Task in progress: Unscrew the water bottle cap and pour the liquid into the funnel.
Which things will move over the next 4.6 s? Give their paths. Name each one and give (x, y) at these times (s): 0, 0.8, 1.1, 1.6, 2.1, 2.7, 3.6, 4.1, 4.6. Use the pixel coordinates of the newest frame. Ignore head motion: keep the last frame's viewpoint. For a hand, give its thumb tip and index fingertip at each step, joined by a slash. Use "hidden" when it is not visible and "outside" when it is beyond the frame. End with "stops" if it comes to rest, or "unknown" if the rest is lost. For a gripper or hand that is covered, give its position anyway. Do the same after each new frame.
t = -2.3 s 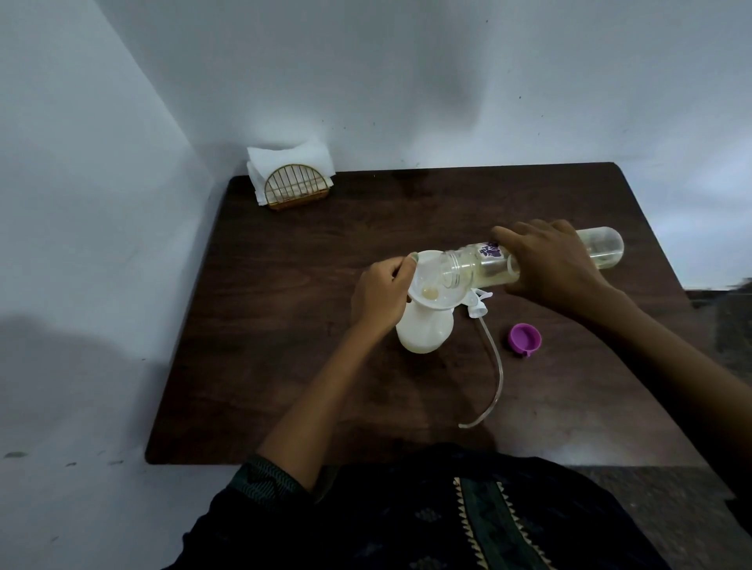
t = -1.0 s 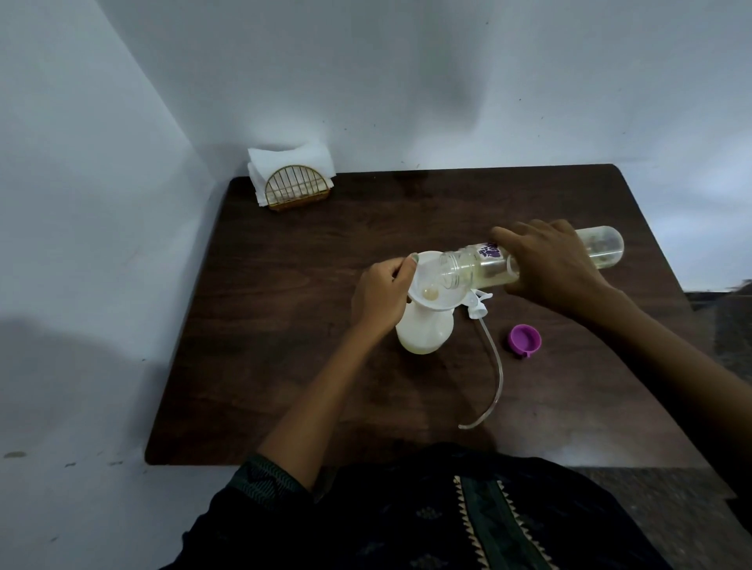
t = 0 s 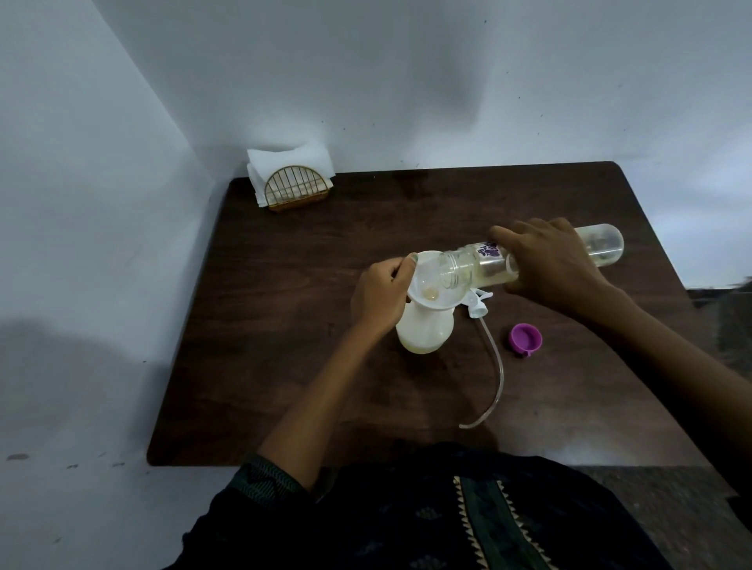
clear plastic water bottle: (532, 256) (532, 256) (533, 257) (532, 256) (532, 256) (532, 255) (533, 254) (525, 266) (521, 236)
white plastic funnel: (437, 281) (436, 282) (437, 282) (436, 281) (436, 281) (436, 282) (436, 281) (433, 281) (446, 268)
left hand: (411, 255)/(404, 288) (411, 255)/(407, 290) (411, 256)/(406, 290) (411, 256)/(406, 290) (413, 254)/(404, 289) (411, 255)/(405, 290) (413, 254)/(405, 289) (413, 255)/(403, 286) (411, 218)/(406, 228)
right hand: (497, 285)/(495, 243) (498, 286)/(494, 244) (500, 288)/(497, 247) (499, 286)/(497, 244) (502, 285)/(497, 243) (500, 286)/(496, 244) (498, 282)/(494, 239) (487, 289)/(496, 244) (484, 248)/(497, 206)

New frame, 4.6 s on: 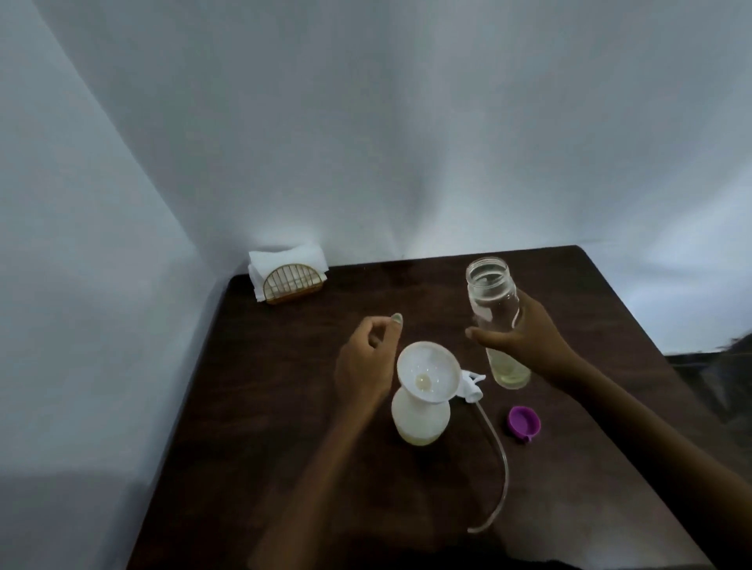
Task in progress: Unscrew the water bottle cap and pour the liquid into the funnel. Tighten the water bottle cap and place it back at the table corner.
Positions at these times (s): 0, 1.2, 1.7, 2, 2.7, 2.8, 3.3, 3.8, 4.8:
clear plastic water bottle: (499, 326) (433, 247) (434, 243) (418, 241) (394, 250) (391, 251) (376, 250) stops
purple bottle cap: (524, 422) (519, 421) (513, 141) (420, 112) (393, 145) (389, 147) (374, 148) (371, 149) (365, 162)
left hand: (399, 314)/(395, 322) (453, 234)/(435, 216) (454, 221)/(433, 202) (440, 211)/(415, 192) (417, 217)/(395, 198) (414, 217)/(392, 197) (405, 218)/(376, 194) (405, 218)/(379, 192) (399, 228)/(380, 191)
right hand: (468, 337)/(475, 300) (517, 438)/(514, 400) (485, 150)/(496, 120) (401, 133)/(424, 104) (400, 182)/(363, 157) (365, 177)/(378, 148) (379, 171)/(342, 157) (389, 177)/(341, 165) (336, 200)/(364, 157)

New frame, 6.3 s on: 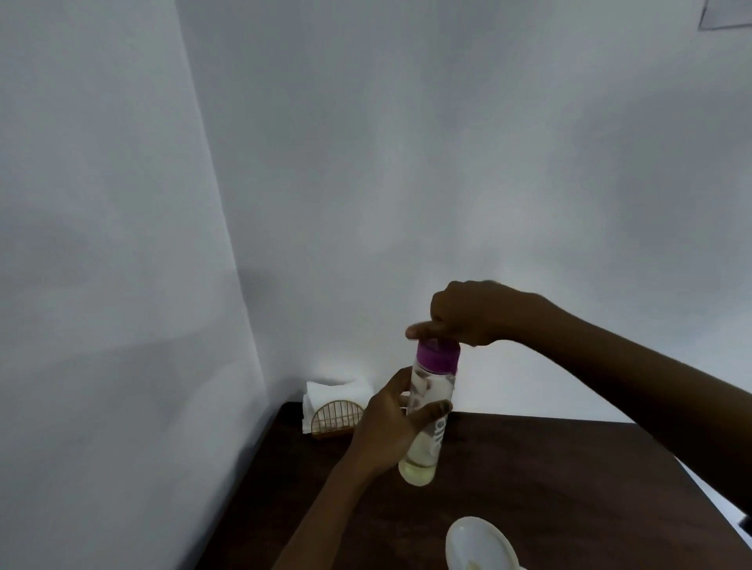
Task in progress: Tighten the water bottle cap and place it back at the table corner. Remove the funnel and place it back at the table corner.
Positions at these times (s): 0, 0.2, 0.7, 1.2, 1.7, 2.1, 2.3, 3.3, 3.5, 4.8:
clear plastic water bottle: (428, 421) (426, 422) (418, 409) (407, 409) (398, 396) stops
purple bottle cap: (438, 355) (433, 352) (422, 348) (404, 358) (395, 364) stops
white plastic funnel: (481, 548) (481, 548) (481, 548) (481, 548) (481, 548) (481, 548) (481, 548) (469, 568) (464, 569) (463, 489)
left hand: (453, 398)/(435, 371) (445, 397)/(432, 371) (439, 390)/(426, 370) (420, 392)/(410, 375) (417, 398)/(387, 382) (416, 397)/(385, 381) (411, 405)/(384, 388) outside outside (422, 484)/(425, 478)
right hand: (405, 336)/(455, 340) (414, 348)/(408, 342) (402, 349)/(398, 346) (398, 367)/(395, 352) (394, 372)/(391, 354) (390, 370)/(390, 344) (395, 368)/(400, 337) (491, 559)/(476, 543) (485, 563)/(471, 550) (483, 485)/(472, 486)

